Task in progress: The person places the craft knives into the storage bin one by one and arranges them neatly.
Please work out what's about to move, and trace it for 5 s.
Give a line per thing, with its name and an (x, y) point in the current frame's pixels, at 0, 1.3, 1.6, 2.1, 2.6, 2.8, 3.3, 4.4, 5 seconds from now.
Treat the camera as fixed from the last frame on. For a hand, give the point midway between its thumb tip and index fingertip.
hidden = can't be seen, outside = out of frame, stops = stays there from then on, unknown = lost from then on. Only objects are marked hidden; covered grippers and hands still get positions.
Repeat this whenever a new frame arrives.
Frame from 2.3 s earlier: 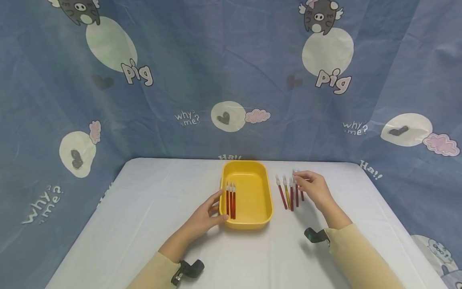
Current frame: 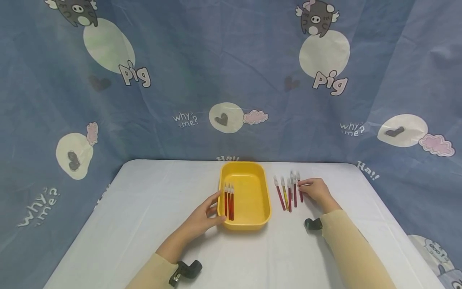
red craft knife: (300, 188) (306, 190) (302, 188) (291, 182) (273, 182) (266, 183) (248, 188) (239, 200) (238, 202)
right hand: (291, 186) (297, 188) (295, 185) (283, 180) (265, 180) (258, 181) (240, 186) (230, 197) (229, 199)

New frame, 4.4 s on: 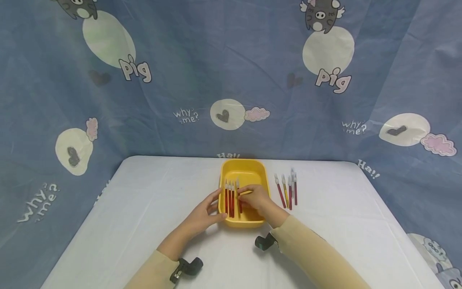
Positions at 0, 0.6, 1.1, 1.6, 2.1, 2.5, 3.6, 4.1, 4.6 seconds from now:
right hand: (231, 195) (230, 197) (230, 198) (232, 197) (236, 186) (248, 180) (289, 174) (291, 179) (290, 183)

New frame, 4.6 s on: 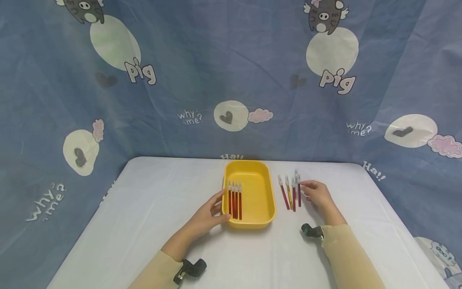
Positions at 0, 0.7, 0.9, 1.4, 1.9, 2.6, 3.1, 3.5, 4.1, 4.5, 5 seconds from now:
red craft knife: (299, 191) (300, 192) (300, 192) (300, 192) (300, 191) (301, 192) (303, 190) (302, 189) (297, 184) (286, 181) (267, 184)
right hand: (294, 185) (292, 187) (291, 187) (291, 188) (291, 189) (292, 188) (295, 187) (295, 185) (290, 179) (278, 176) (260, 180)

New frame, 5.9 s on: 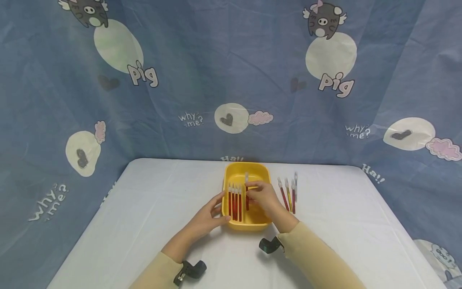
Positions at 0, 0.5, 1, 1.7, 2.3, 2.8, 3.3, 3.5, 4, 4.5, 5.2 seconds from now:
red craft knife: (247, 193) (245, 199) (245, 201) stops
right hand: (239, 189) (237, 194) (237, 196) (238, 196) (239, 197) (240, 192) (247, 184) (254, 182) (275, 179) (286, 179) (290, 181)

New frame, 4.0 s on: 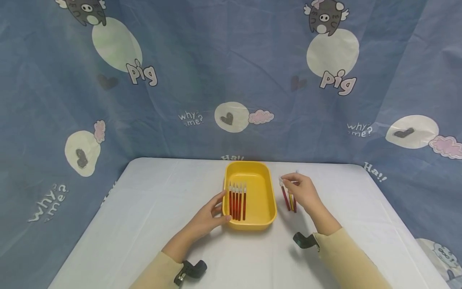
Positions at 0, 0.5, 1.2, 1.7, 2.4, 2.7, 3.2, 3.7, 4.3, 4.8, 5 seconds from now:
silver craft knife: (297, 186) (297, 186) (297, 186) (297, 185) (298, 186) (299, 186) (303, 188) (301, 189) (287, 187) (273, 186) (269, 187)
right hand: (275, 179) (287, 178) (291, 180) (289, 184) (290, 184) (291, 184) (295, 186) (293, 186) (279, 183) (265, 183) (261, 185)

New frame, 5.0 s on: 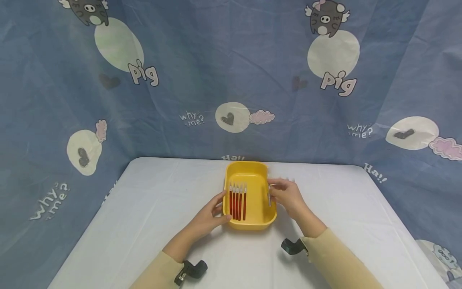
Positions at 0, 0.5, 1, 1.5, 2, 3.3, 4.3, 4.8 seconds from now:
silver craft knife: (269, 187) (261, 187) (253, 191) (250, 197) (248, 199) (248, 202) (255, 204) (255, 204)
right hand: (262, 185) (253, 184) (245, 189) (243, 193) (242, 195) (243, 196) (244, 188) (258, 178)

